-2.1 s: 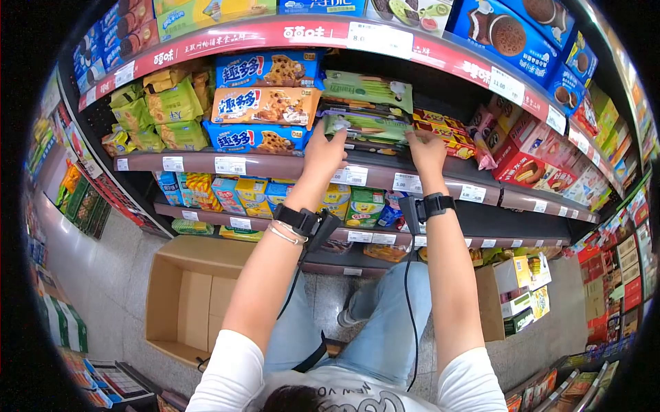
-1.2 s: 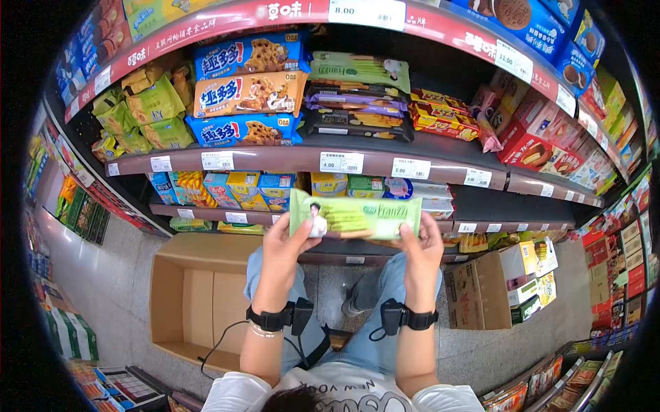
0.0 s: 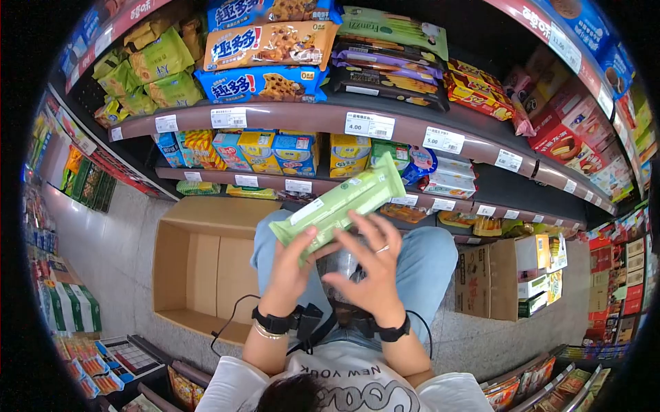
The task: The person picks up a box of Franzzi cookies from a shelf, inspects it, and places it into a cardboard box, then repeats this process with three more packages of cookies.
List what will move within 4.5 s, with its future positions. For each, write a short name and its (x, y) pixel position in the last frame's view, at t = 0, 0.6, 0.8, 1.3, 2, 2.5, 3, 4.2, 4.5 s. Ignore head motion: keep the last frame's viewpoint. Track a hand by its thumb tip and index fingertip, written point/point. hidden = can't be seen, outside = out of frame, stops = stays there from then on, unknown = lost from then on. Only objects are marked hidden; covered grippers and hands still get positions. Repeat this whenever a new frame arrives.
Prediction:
green Franzzi cookie pack: (340, 206) (334, 225) (326, 228) (231, 248) (213, 266) (247, 271) (263, 266) (256, 261) (256, 261)
left hand: (313, 229)/(323, 213) (285, 224)/(308, 220) (284, 229)/(299, 223) (211, 251)/(233, 238) (213, 281)/(210, 266) (245, 282)/(247, 280) (266, 280)/(265, 277) (224, 232)/(226, 226) (290, 195)/(291, 179)
right hand: (330, 267)/(344, 230) (394, 228)/(391, 216) (371, 233)/(370, 216) (246, 274)/(229, 263) (219, 247)/(208, 232) (243, 254)/(243, 239) (245, 258)/(252, 245) (225, 196)/(224, 188) (343, 170)/(346, 161)

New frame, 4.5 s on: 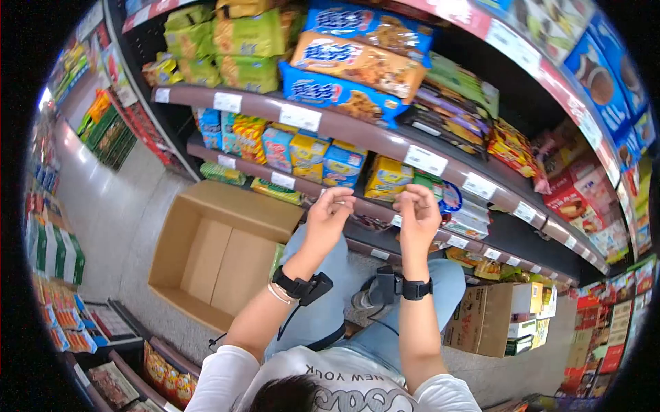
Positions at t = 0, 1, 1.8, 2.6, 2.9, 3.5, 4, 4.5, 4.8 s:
black Franzzi cookie pack: (445, 130) (447, 130) (465, 149) (405, 245) (396, 237) (423, 242) (396, 244) (407, 237) (390, 218)
left hand: (348, 204)/(351, 190) (442, 120)/(413, 110) (445, 137)/(429, 135) (369, 218)/(372, 213) (363, 223)/(360, 206) (389, 262)/(390, 244) (361, 227)/(359, 218) (403, 255)/(386, 224) (375, 237)/(382, 226)
right hand: (404, 194)/(407, 186) (482, 143)/(487, 152) (508, 171)/(513, 167) (449, 259)/(452, 252) (426, 270)/(437, 246) (400, 264)/(412, 244) (438, 258)/(440, 248) (406, 256)/(425, 249) (371, 266)/(385, 248)

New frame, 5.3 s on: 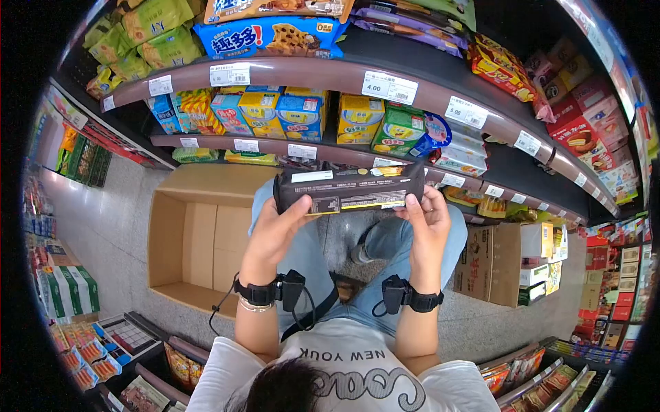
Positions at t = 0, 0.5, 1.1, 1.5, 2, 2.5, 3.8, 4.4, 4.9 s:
black Franzzi cookie pack: (350, 190) (313, 187) (201, 224) (209, 233) (232, 241) (250, 238) hidden hidden hidden
green Franzzi cookie pack: (445, 7) (445, 7) (445, 7) (445, 7) (445, 7) (445, 7) (445, 7) (445, 7) outside
left hand: (306, 196)/(313, 182) (269, 195)/(267, 183) (181, 253)/(189, 249) (199, 261)/(196, 248) (226, 257)/(221, 248) (257, 257)/(253, 255) (263, 155)/(270, 141) (409, 10)/outside outside
right hand: (412, 197)/(414, 185) (375, 195)/(380, 181) (228, 202)/(227, 191) (217, 196)/(229, 202) (245, 219)/(246, 210) (244, 213)/(250, 206) (321, 146)/(321, 138) (482, 31)/(482, 26) (468, 16)/(472, 21)

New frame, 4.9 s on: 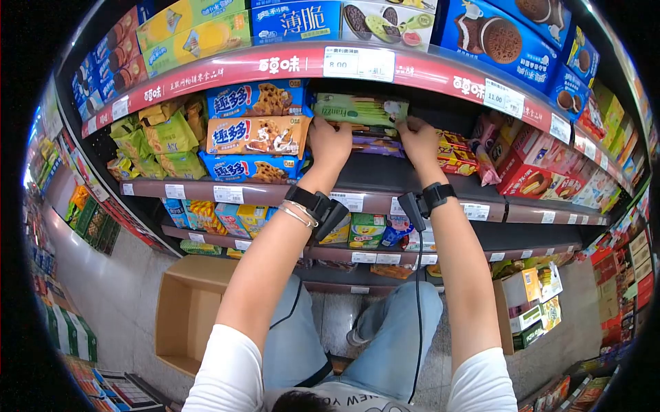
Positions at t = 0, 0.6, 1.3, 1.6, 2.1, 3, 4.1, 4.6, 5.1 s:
green Franzzi cookie pack: (361, 109) (370, 114) (345, 258) (308, 273) (308, 281) (314, 281) (306, 293) (285, 285) (236, 286)
left hand: (346, 122)/(321, 112) (355, 140)/(322, 115) (344, 236)/(341, 208) (281, 258)/(283, 248) (263, 280)/(269, 272) (275, 282)/(273, 273) (273, 296)/(281, 285) (263, 294)/(266, 283) (225, 302)/(235, 288)
right hand: (399, 121)/(406, 122) (404, 120)/(414, 119) (351, 241)/(355, 212) (333, 287)/(336, 257) (353, 287)/(352, 278) (347, 294)/(354, 279) (348, 284)/(354, 272) (306, 301)/(316, 275) (249, 299)/(246, 275)

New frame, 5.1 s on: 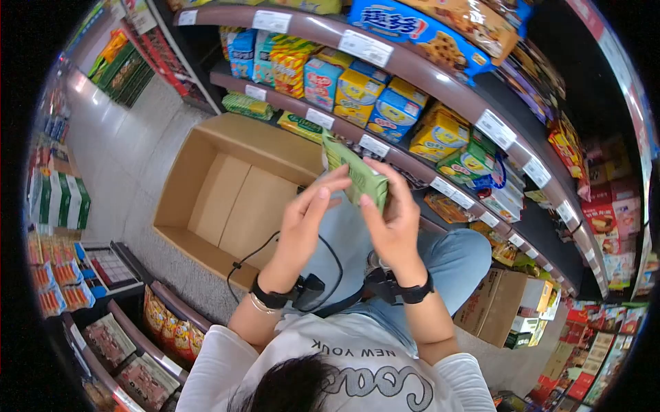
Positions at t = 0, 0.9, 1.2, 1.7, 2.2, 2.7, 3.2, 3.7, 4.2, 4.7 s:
green Franzzi cookie pack: (356, 173) (279, 204) (290, 206) (295, 218) (291, 223) stops
black Franzzi cookie pack: (535, 78) (535, 78) (535, 78) (535, 78) (535, 78) (535, 78) (535, 78) (538, 76) (535, 80) (554, 121)
left hand: (325, 191)/(338, 173) (280, 208)/(277, 200) (291, 211)/(288, 204) (289, 207)/(288, 205) (273, 193)/(276, 192) (405, 143)/(408, 132) (533, 98)/(527, 74) (535, 86)/(507, 47) (524, 82)/(497, 55) (532, 91)/(523, 90)
right hand: (364, 197)/(375, 163) (285, 191)/(283, 182) (293, 194)/(293, 187) (298, 195)/(300, 193) (274, 158)/(278, 154) (420, 137)/(417, 132) (565, 131)/(561, 123) (559, 111)/(558, 108) (561, 111)/(556, 114) (582, 164)/(576, 156)

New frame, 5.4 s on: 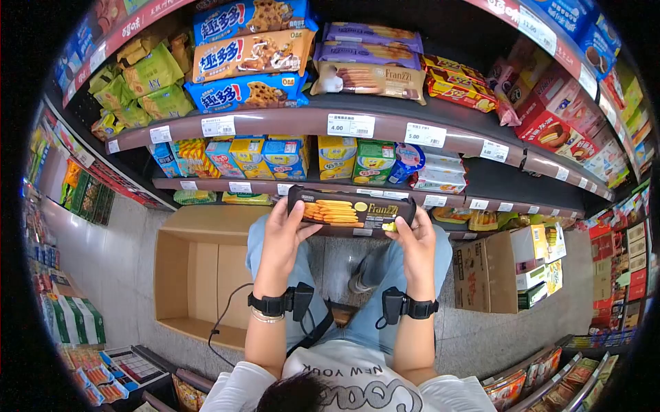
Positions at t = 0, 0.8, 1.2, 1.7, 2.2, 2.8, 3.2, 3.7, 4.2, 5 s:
black Franzzi cookie pack: (352, 211) (325, 206) (330, 214) (329, 227) (227, 249) (196, 290) (212, 293) (227, 276) (240, 268) (237, 268)
left hand: (298, 202)/(305, 196) (353, 239)/(328, 197) (297, 221)/(307, 210) (285, 223)/(297, 217) (185, 257)/(193, 236) (190, 306)/(187, 298) (216, 309)/(216, 304) (234, 287)/(232, 287) (253, 280)/(251, 280) (246, 282)/(247, 280)
right hand: (400, 219)/(404, 204) (336, 246)/(340, 220) (377, 218)/(397, 194) (374, 229)/(379, 215) (270, 254)/(262, 237) (206, 272)/(203, 267) (215, 274)/(212, 274) (223, 255)/(224, 252) (234, 256)/(237, 254) (228, 250)/(229, 248)

